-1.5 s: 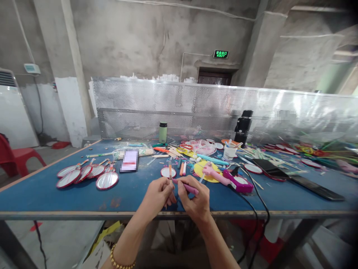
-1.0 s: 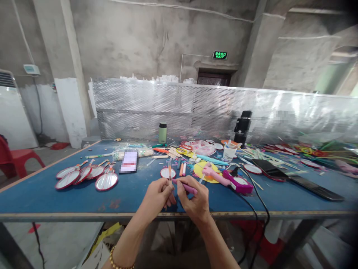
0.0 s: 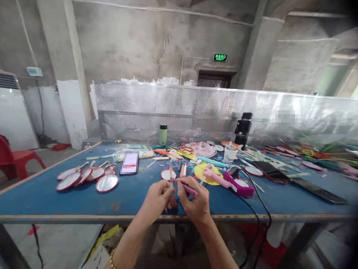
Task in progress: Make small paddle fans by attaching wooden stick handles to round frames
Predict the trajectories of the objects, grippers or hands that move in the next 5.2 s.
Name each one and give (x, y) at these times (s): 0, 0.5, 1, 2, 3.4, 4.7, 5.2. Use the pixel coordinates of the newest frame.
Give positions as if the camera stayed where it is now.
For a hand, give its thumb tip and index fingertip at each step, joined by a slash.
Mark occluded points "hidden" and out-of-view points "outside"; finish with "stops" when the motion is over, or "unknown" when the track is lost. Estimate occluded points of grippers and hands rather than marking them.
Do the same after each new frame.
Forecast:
wooden craft stick with colored bands: (171, 175) (170, 175) (170, 175) (173, 179) (175, 173) (178, 167) (179, 166)
purple-pink marker: (186, 188) (187, 189) (187, 190) (211, 179) (188, 172) hidden hidden
left hand: (177, 187)/(174, 196) (177, 186)/(174, 195) (177, 186)/(173, 195) (179, 189)/(177, 197) (182, 182)/(176, 189) (166, 184)/(166, 170) (170, 183)/(170, 165)
right hand: (180, 184)/(175, 183) (180, 185)/(175, 185) (179, 187)/(175, 187) (204, 173)/(199, 171) (189, 164)/(185, 168) (181, 172)/(183, 176) (183, 169)/(183, 169)

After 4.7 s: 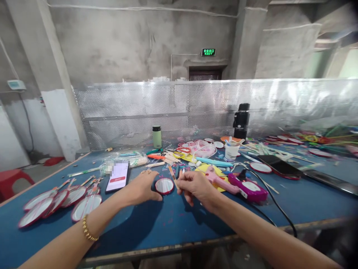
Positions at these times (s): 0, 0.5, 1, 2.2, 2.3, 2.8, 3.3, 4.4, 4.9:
wooden craft stick with colored bands: (173, 176) (174, 174) (166, 186) (167, 190) stops
small round red-rimmed fan frame: (164, 186) (165, 185) (150, 196) (149, 195) (149, 195) (149, 197) hidden (151, 194) (153, 197)
pink hot glue gun: (218, 180) (218, 180) (218, 180) (218, 180) (218, 180) (217, 179) (214, 180) (204, 172) (201, 183)
left hand: (160, 199)/(160, 179) (165, 196)/(165, 173) (150, 205)/(150, 180) (149, 204)/(148, 172) stops
right hand: (176, 183)/(180, 187) (178, 178)/(179, 177) (172, 193)/(168, 191) (169, 199)/(171, 189) (169, 198)/(171, 189) (203, 168)/(206, 171) (218, 184)/(220, 182) (195, 179)/(197, 188) (191, 187)/(196, 191)

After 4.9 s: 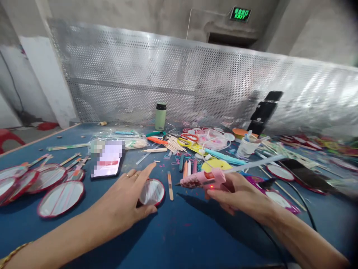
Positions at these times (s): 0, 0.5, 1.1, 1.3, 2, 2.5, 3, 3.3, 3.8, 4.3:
pink hot glue gun: (208, 180) (215, 187) (212, 189) (212, 189) (212, 190) (212, 189) (213, 189) (212, 190) (213, 191) hidden
right hand: (204, 193)/(208, 196) (207, 194)/(213, 200) (204, 199)/(211, 206) (203, 200)/(208, 206) (204, 202)/(208, 206) (203, 200)/(208, 205) (205, 199)/(210, 204) (204, 198)/(208, 204) (204, 199)/(207, 207) unknown

